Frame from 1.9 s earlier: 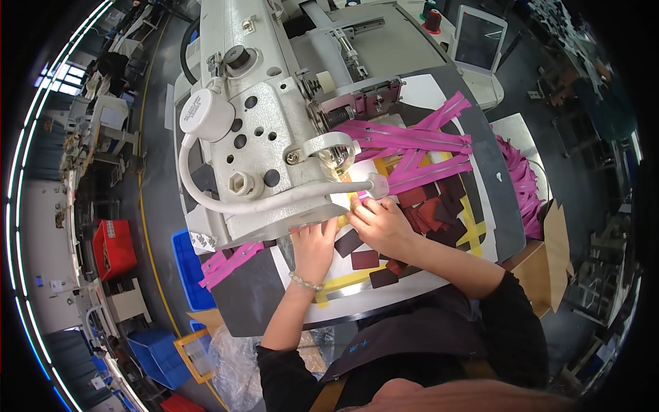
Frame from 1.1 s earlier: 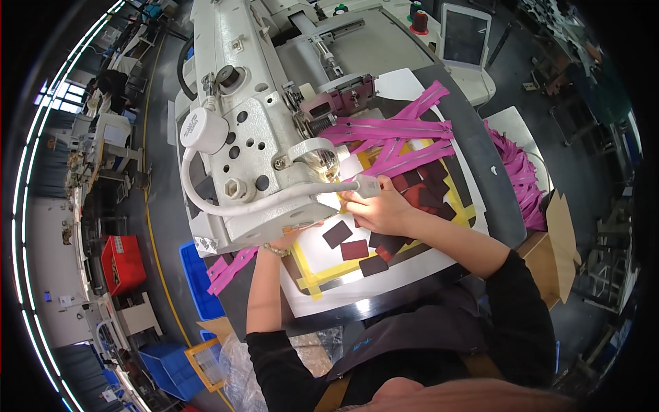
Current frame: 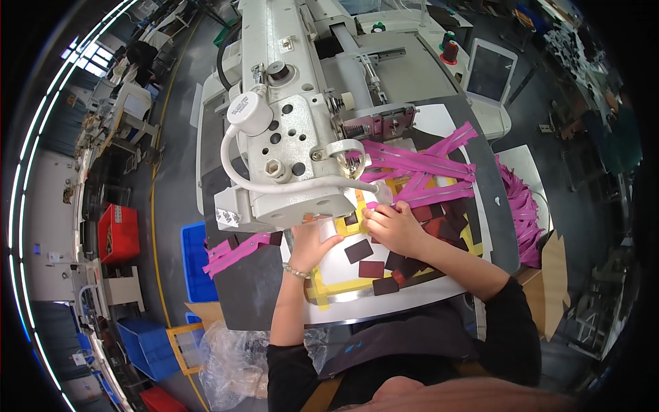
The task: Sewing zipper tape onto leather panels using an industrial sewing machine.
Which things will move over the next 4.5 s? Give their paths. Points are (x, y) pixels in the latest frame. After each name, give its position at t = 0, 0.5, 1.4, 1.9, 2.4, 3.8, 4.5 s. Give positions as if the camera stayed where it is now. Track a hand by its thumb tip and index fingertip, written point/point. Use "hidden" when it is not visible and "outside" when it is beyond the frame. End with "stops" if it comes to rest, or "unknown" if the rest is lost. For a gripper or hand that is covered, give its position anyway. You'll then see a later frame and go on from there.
pink zipper with dark end tab: (425, 197) (422, 198) (435, 228) (416, 234) (367, 288) (373, 285) (373, 283)
left hand: (345, 242)/(330, 213) (351, 240)/(335, 212) (349, 232)/(343, 218) (356, 231)/(350, 221) (344, 250)/(349, 250) (356, 244)/(352, 254) (356, 247)/(352, 255)
right hand: (372, 235)/(366, 222) (367, 191)/(368, 169) (382, 248)/(398, 250) (410, 239)/(429, 243) (368, 288)/(358, 292) (369, 281)/(360, 286) (373, 284)/(365, 287)

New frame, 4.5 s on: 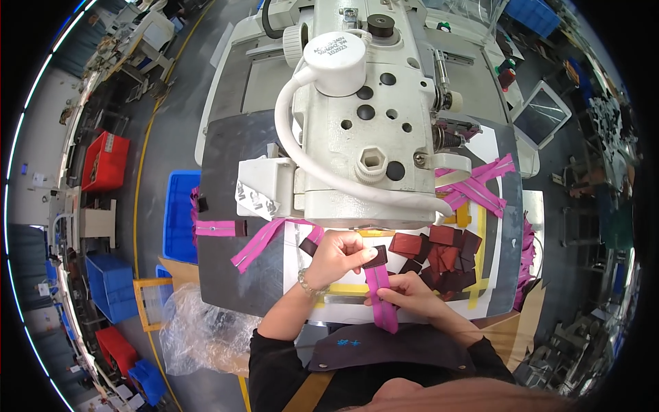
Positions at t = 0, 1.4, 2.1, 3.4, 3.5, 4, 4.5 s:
pink zipper with dark end tab: (381, 294) (363, 280) (362, 281) (373, 268) (373, 268) (373, 269) (376, 274)
left hand: (374, 252)/(367, 258) (344, 239)/(341, 244) (343, 242)/(343, 236) (334, 236)/(344, 229) (335, 236)/(343, 228) (337, 240)/(346, 225) (338, 232)/(343, 223)
right hand: (379, 294)/(368, 293) (366, 284)/(355, 272) (366, 287)/(355, 275) (372, 277)/(359, 262) (371, 277)/(361, 258) (376, 267)/(357, 262) (376, 264)/(355, 258)

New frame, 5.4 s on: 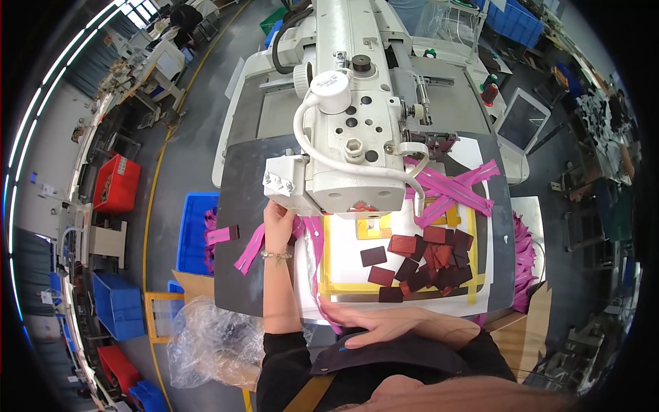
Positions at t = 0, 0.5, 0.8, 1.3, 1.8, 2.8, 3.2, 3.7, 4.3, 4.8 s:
pink zipper with dark end tab: (315, 257) (274, 262) (252, 257) stops
pink zipper with dark end tab: (258, 237) (256, 221) stops
dark maroon leather patch: (373, 255) (373, 255) (373, 255) (377, 255) (386, 274) (389, 250) (389, 251) (391, 250) (392, 253) (388, 262)
left hand: (298, 206)/(293, 196) (281, 262)/(235, 228) (319, 254)/(315, 236) (372, 266)/(369, 247) (377, 279)/(378, 275) (382, 254)/(377, 255) (382, 254)/(375, 255) (384, 254)/(381, 258) (385, 254)/(374, 264) (383, 264)/(372, 271)
right hand: (346, 343)/(319, 301) (381, 322)/(367, 301) (376, 323)/(362, 305) (375, 325)/(361, 307) (392, 292)/(382, 291) (388, 261)/(386, 255) (388, 261)/(386, 256) (391, 258)/(389, 257) (391, 259)/(390, 261) (389, 272)/(393, 274)

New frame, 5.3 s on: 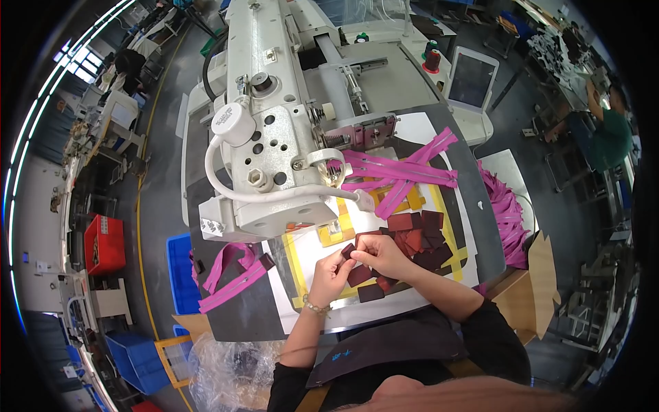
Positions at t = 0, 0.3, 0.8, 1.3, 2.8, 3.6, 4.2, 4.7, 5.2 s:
dark maroon leather patch: (349, 251) (348, 254) (348, 257) (335, 230) stops
plain pink zipper: (379, 184) (379, 184) (379, 184) (379, 184) (379, 184) (379, 184) (390, 181) (392, 223) (389, 215)
left hand: (354, 261)/(348, 267) (347, 254)/(349, 265) (349, 258)/(345, 270) (332, 243)/(329, 239) (330, 257)/(328, 236) (314, 252)/(313, 249) (319, 252)/(318, 251) (378, 233)/(385, 217) (366, 242)/(366, 224)
right hand: (352, 256)/(362, 261) (351, 261)/(361, 264) (351, 265)/(360, 267) (332, 226)/(343, 231) (360, 240)/(347, 232) (375, 194)/(377, 178) (394, 190)/(396, 179) (411, 231)/(404, 225) (432, 209)/(428, 195)

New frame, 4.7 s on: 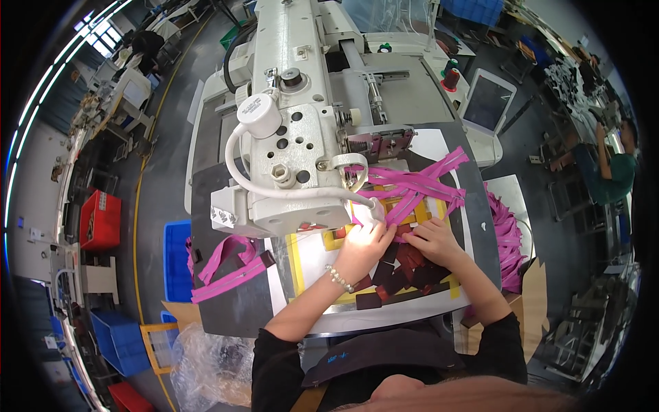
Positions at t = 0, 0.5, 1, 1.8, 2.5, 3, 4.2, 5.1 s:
plain pink zipper: (396, 234) (394, 226) (394, 221) (412, 216) (422, 217) (421, 214) (420, 218) (421, 219)
left hand: (382, 242)/(391, 228) (369, 250)/(372, 232) (374, 269)/(364, 235) (365, 271)/(366, 259) (363, 279)/(363, 259) unknown
right hand: (414, 245)/(408, 238) (437, 225)/(434, 210) (436, 218)/(431, 203) (368, 247)/(362, 230) (382, 242)/(368, 233) stops

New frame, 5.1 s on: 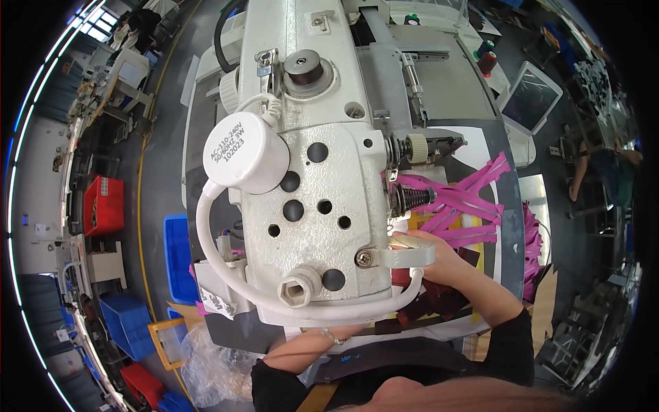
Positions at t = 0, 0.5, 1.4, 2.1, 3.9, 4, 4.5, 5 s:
left hand: (381, 299)/(384, 278) (383, 299)/(387, 275) (387, 300)/(393, 274) (378, 286)/(384, 268) (351, 270)/(359, 257) (350, 270)/(359, 256) (351, 268)/(364, 252) (351, 268)/(349, 250)
right hand: (408, 264)/(393, 248) (409, 263)/(396, 249) (410, 261)/(402, 251) (396, 266)/(383, 256) (391, 268)/(383, 255) (391, 268)/(383, 254) (378, 267)/(372, 254) (375, 264)/(368, 250)

